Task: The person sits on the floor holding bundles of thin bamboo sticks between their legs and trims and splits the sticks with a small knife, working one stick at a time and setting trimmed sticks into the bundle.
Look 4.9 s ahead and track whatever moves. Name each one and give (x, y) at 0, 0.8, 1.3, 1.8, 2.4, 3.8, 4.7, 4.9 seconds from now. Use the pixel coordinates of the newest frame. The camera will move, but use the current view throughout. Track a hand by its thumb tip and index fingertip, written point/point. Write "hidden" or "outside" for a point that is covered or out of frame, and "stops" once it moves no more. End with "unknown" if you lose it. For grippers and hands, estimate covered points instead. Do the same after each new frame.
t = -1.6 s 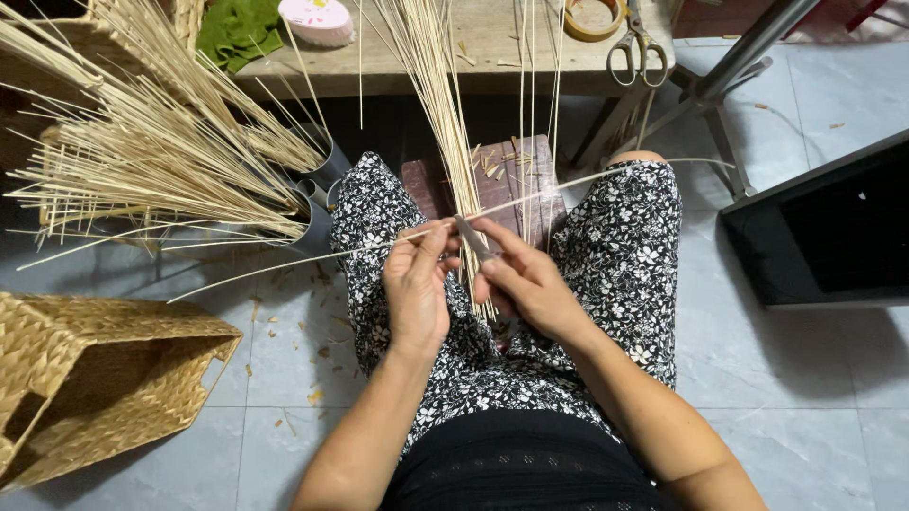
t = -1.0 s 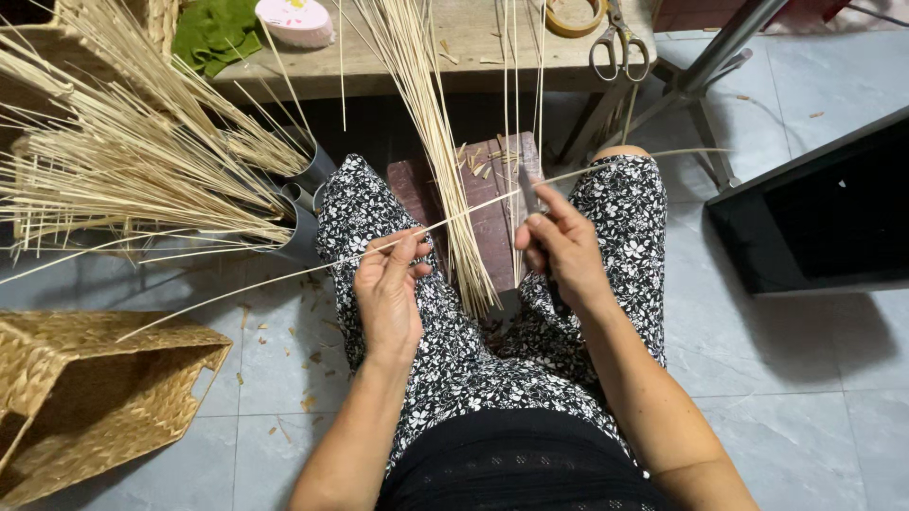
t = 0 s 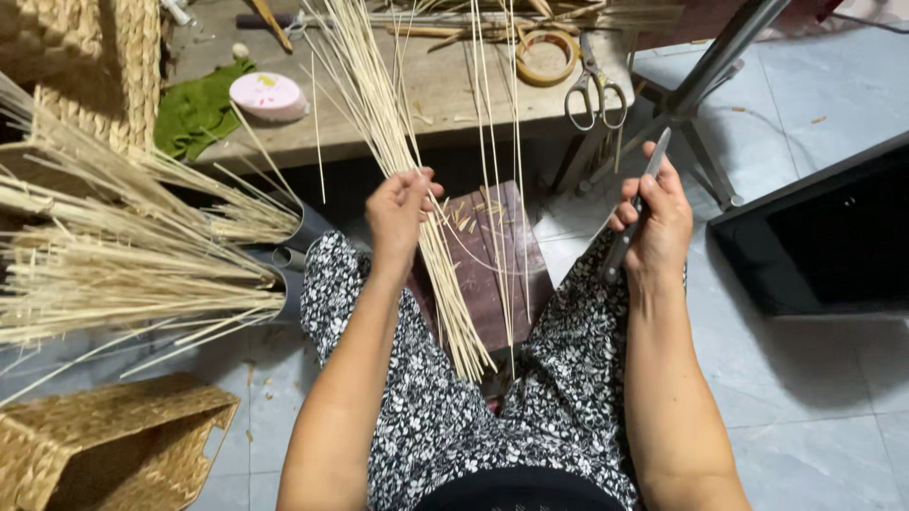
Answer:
small knife with a dark handle: (636, 202) (615, 188) (594, 193) (572, 198) (568, 200) (539, 216) (568, 219) (488, 248)
thin bamboo stick: (423, 189) (485, 157) (486, 172) (486, 172) (486, 172) hidden hidden hidden
thin bamboo stick: hidden hidden hidden hidden hidden (508, 189) (516, 221) (476, 240)
left hand: (423, 177)/(430, 173) (494, 134)/(484, 121) (442, 186)/(427, 174) (440, 194)/(419, 182) (433, 188)/(416, 187) (503, 202)/(510, 199) (449, 272)/(450, 263) (459, 262)/(470, 260)
right hand: (649, 177)/(651, 147) (615, 165)/(610, 145) (590, 173)/(581, 158) (562, 184)/(554, 172) (556, 189)/(547, 177) (535, 218)/(521, 180) (566, 206)/(554, 182) (492, 250)/(477, 231)

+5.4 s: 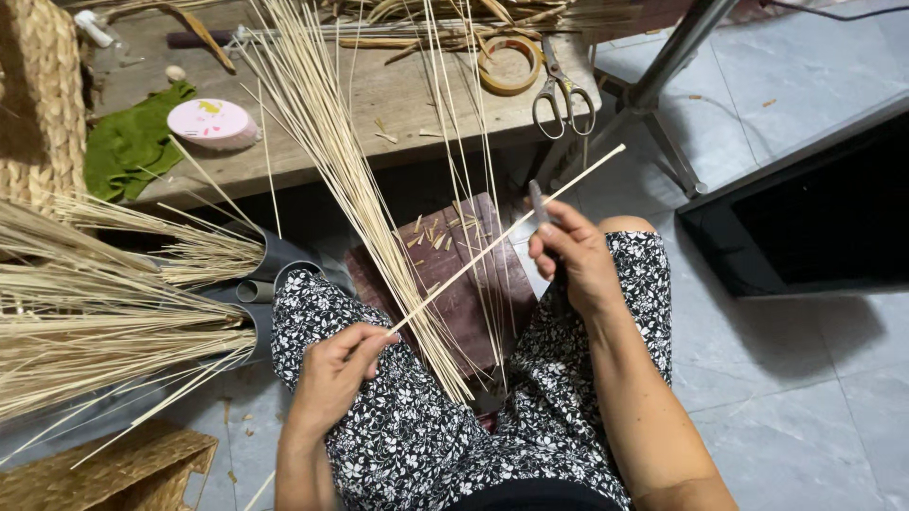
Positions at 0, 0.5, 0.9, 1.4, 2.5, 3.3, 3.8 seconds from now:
small knife with a dark handle: (548, 238) (611, 221) (473, 283) (566, 228) (509, 277) (548, 233) (544, 244)
thin bamboo stick: (423, 305) (356, 299) (437, 290) (397, 316) (378, 260) (405, 288) (382, 294)
left hand: (382, 340)/(394, 337) (318, 350)/(331, 345) (410, 324)/(421, 323) (349, 355)/(361, 354) (337, 287)/(337, 277) (376, 306)/(380, 299) (363, 308)/(369, 301)
right hand: (544, 224)/(534, 202) (613, 196)/(613, 161) (468, 285)/(449, 255) (560, 218)/(549, 192) (505, 280)/(480, 253) (543, 225)/(532, 201) (541, 233)/(531, 195)

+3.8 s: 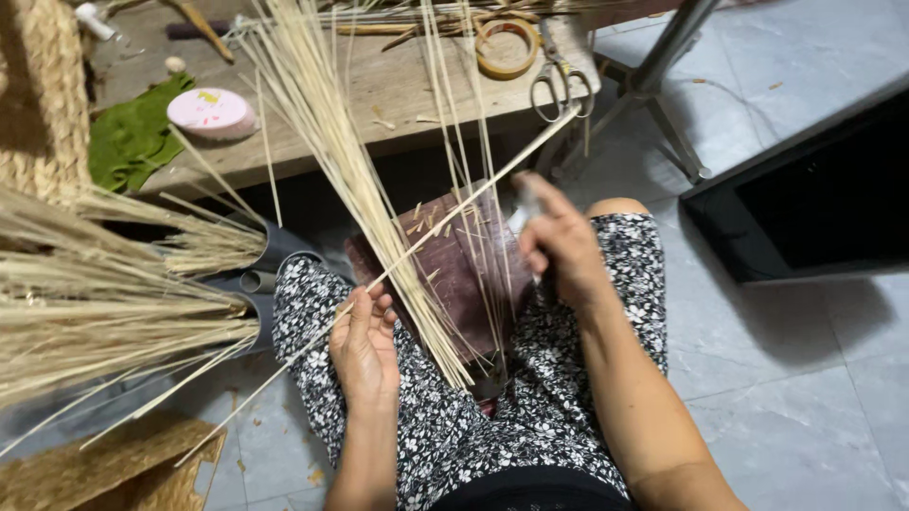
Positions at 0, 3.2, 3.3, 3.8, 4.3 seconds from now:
small knife with a dark handle: (537, 230) (471, 238) (471, 238) (472, 235) (481, 239)
thin bamboo stick: (376, 282) (446, 236) (443, 241) (445, 239) (433, 265)
right hand: (532, 219)/(523, 181) (467, 237)/(447, 220) (467, 239)/(447, 222) (469, 236)/(449, 220) (479, 243)/(459, 225)

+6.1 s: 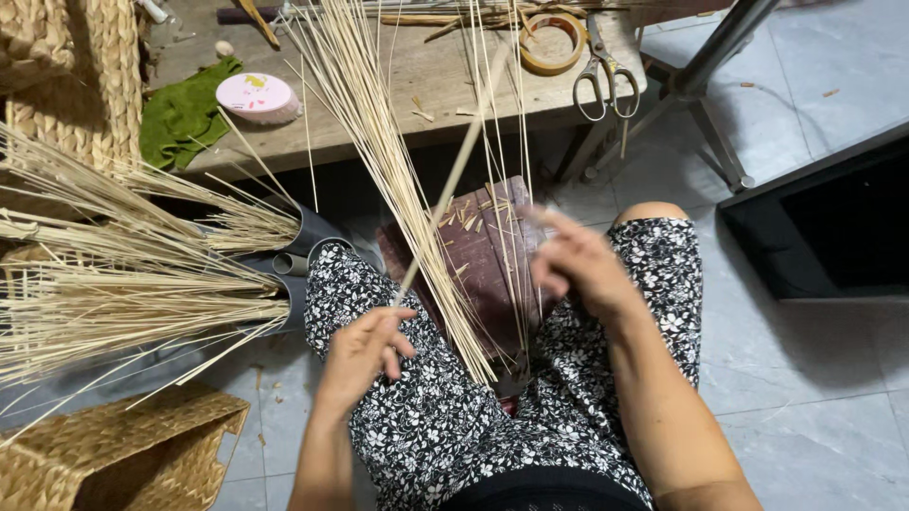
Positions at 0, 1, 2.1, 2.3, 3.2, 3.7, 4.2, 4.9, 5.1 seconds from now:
small knife with a dark handle: (547, 255) (620, 220) (633, 222) (551, 247) (526, 237) (565, 233) (493, 265) (607, 222) (503, 293)
thin bamboo stick: (408, 284) (369, 293) (384, 297) (382, 294) (476, 252) (470, 255) (465, 259) (486, 263) (474, 275)
left hand: (390, 319)/(411, 314) (352, 345)/(374, 351) (347, 360)/(367, 367) (354, 347)/(375, 351) (400, 334)/(417, 337) unknown
right hand: (546, 248)/(529, 213) (616, 199)/(610, 167) (628, 193)/(622, 163) (553, 233)/(539, 202) (522, 242)/(508, 218) (571, 215)/(549, 191) (486, 269)/(466, 254) (595, 214)/(580, 185) (508, 282)/(485, 255)

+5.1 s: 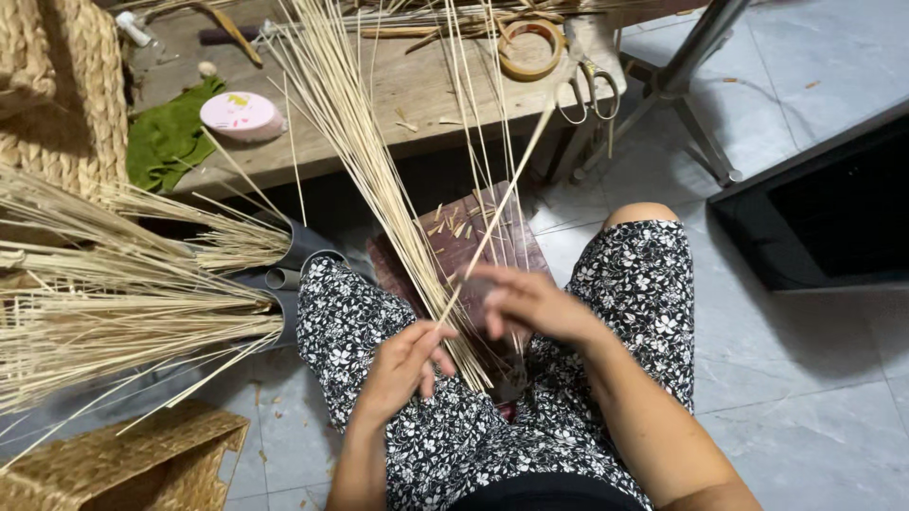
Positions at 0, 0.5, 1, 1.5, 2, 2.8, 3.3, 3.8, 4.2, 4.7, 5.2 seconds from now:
small knife with a dark handle: (490, 301) (470, 303) (482, 299) (476, 300) (532, 228) (506, 208) (438, 255) (451, 243) (447, 250) (454, 246) (497, 224)
thin bamboo stick: (462, 284) (465, 272) (473, 266) (475, 241) (516, 215) (487, 151) (479, 148) (479, 148) (479, 148) (479, 148) hidden
thin bamboo stick: hidden hidden hidden hidden hidden hidden hidden (411, 189) (409, 199) (413, 206) (469, 186)
left hand: (433, 336)/(451, 336) (442, 327)/(460, 324) (445, 322)/(463, 321) (442, 319)/(459, 322) (475, 346)/(487, 350) (405, 243)/(373, 222) (424, 221)/(401, 216) (422, 222)/(409, 219) (432, 220)/(414, 213) (422, 219)/(422, 222) (421, 221)/(416, 220)
right hand: (494, 290)/(471, 264) (472, 298)/(453, 280) (489, 287)/(470, 263) (477, 294)/(458, 274) (527, 229)/(513, 208) (486, 204)/(482, 190) (409, 257)/(422, 266) (422, 245)/(421, 246) (414, 252)/(422, 257) (417, 238)/(418, 243) (468, 194)/(469, 198)

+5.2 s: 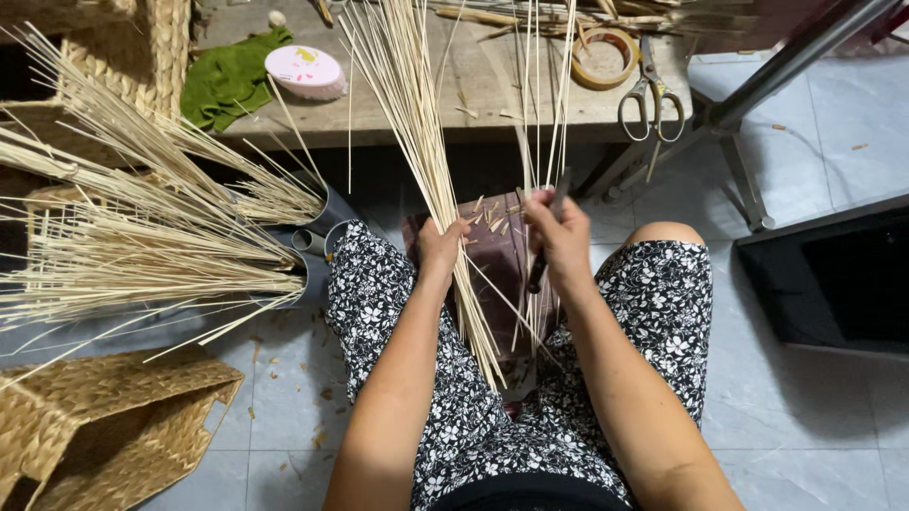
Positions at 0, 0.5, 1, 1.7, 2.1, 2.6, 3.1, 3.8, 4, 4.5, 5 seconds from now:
small knife with a dark handle: (548, 227) (636, 218) (664, 226) (573, 264) (562, 394) (525, 389) (507, 374) (667, 312) (701, 304) (534, 392) (590, 334)
thin bamboo stick: (528, 185) (635, 167) (659, 183) (541, 256) (482, 277) (529, 353) (519, 345) (479, 374) (450, 387) (496, 338) (485, 358)
left hand: (467, 211)/(461, 209) (463, 212)/(451, 210) (462, 205)/(436, 200) (535, 290)/(543, 274) (466, 314)/(482, 296) (442, 418)/(460, 406) (463, 396)/(477, 393) (379, 429)/(394, 424) (360, 433)/(376, 428) (428, 406)/(447, 391) (406, 410)/(422, 404)
right hand: (526, 192)/(525, 196) (631, 182)/(630, 181) (657, 192)/(653, 191) (547, 238)/(545, 237) (536, 354)/(517, 350) (540, 391)/(511, 339) (514, 382)/(487, 357) (675, 309)/(659, 279) (715, 298)/(704, 263) (542, 388)/(519, 333) (590, 328)/(570, 304)

